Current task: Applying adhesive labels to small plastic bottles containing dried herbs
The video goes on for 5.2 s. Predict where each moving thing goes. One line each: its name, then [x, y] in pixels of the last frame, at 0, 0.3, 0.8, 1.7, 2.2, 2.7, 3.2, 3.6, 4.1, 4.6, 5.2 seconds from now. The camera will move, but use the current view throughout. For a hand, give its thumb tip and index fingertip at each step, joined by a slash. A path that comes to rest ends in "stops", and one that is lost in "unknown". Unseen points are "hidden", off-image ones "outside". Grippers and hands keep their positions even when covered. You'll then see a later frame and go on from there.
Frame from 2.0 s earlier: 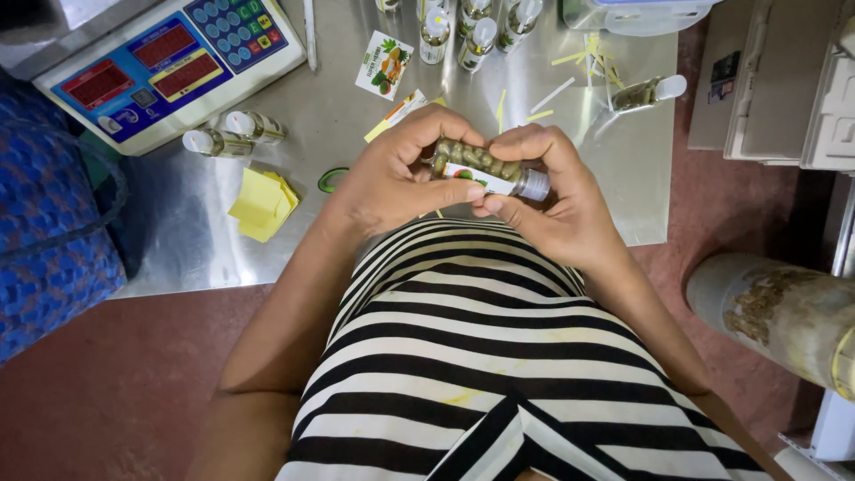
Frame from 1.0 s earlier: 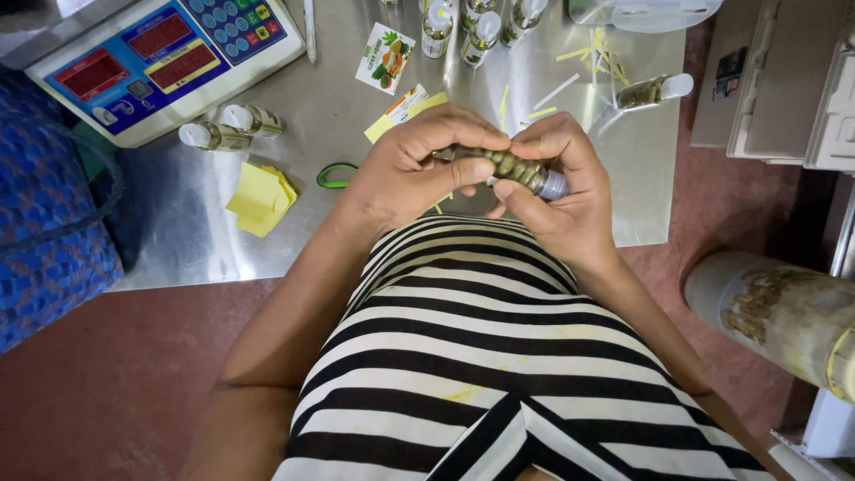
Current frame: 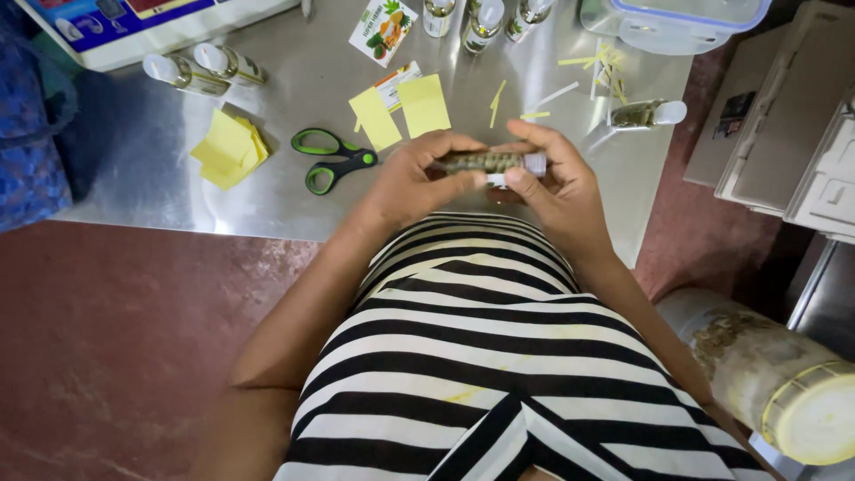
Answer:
small clear bottle of dried herbs: [492, 164] [504, 167] [515, 144] [512, 134] stops
white printed label with yellow backing: [395, 84] [395, 84] [395, 84] [395, 84] [395, 84] [377, 44] [441, 197] [447, 194] [437, 195] [449, 195] [458, 190]
yellow backing paper sheet: [423, 104] [423, 104] [423, 104] [423, 104] [423, 104] [423, 104] [423, 104] [418, 105] [224, 142] stops
white printed label with yellow backing: [374, 118] [374, 118] [374, 118] [374, 118] [374, 118] [374, 118] [374, 118] [374, 118] [374, 118] [374, 118] [347, 66]
left hand: [485, 179]/[481, 147] [507, 184]/[500, 154] [403, 131]/[398, 119] [374, 72]/[381, 58] [391, 101]/[388, 73] [357, 58]/[350, 52] [429, 159]/[425, 139] [399, 101]/[410, 64] [221, 157]/[190, 144] [375, 134]/[335, 104] [348, 76]/[341, 67]
right hand: [506, 175]/[510, 125] [508, 178]/[518, 136] [511, 156]/[515, 132] [541, 163]/[559, 136] [522, 204]/[522, 193] [492, 205]/[483, 195] [457, 190]/[460, 182] [465, 195]/[468, 190] [455, 190]/[457, 187] [468, 192]/[470, 192] [478, 187]/[481, 191]

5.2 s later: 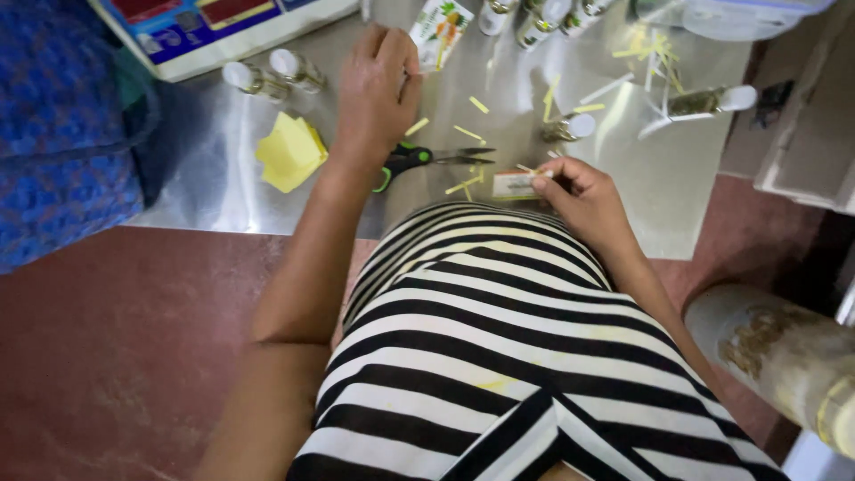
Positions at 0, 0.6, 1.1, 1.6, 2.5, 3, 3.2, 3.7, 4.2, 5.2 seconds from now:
white printed label with yellow backing: [517, 184] [502, 178] [499, 176] [482, 187] [503, 199] [502, 188] [501, 188] [498, 170] [503, 185] [515, 197]
white printed label with yellow backing: [413, 67] [430, 76] stops
left hand: [412, 77]/[408, 68] [495, 166]/[486, 166] [494, 182]/[477, 152] [459, 198]/[450, 158] [513, 189]/[500, 176] [501, 181]/[498, 173] [502, 176]/[501, 172] [491, 152]/[492, 152] [496, 172]/[497, 169] [496, 176]/[494, 176]
right hand: [536, 181]/[540, 185] [516, 180]/[518, 176] [512, 182]/[519, 195] [495, 194]/[501, 203] [512, 206]/[515, 210] [521, 166]/[521, 171] [516, 168]/[520, 167] [503, 175]/[511, 160] [503, 178]/[510, 169] [505, 177]/[507, 175]

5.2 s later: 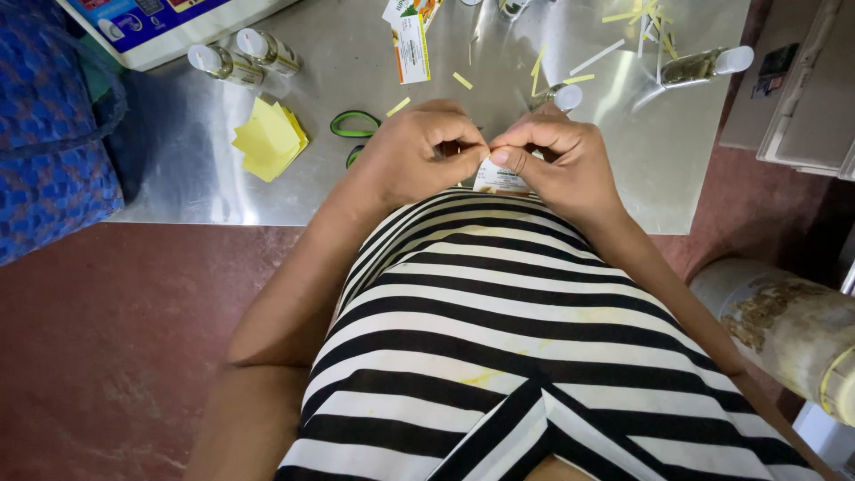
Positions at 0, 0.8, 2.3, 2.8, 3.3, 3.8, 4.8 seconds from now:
white printed label with yellow backing: [501, 175] [502, 177] [501, 166] [500, 165] [501, 164] [501, 164] [499, 151]
left hand: [480, 153]/[478, 153] [488, 159]/[473, 155] [485, 141]/[474, 149] [487, 138]/[477, 148] [491, 138]/[477, 146] [488, 136]/[474, 148] [487, 127]/[476, 135]
right hand: [491, 154]/[492, 151] [487, 156]/[491, 158] [491, 142]/[497, 147] [492, 141]/[495, 146] [491, 142]/[495, 145] [492, 140]/[496, 145] [493, 128]/[498, 135]

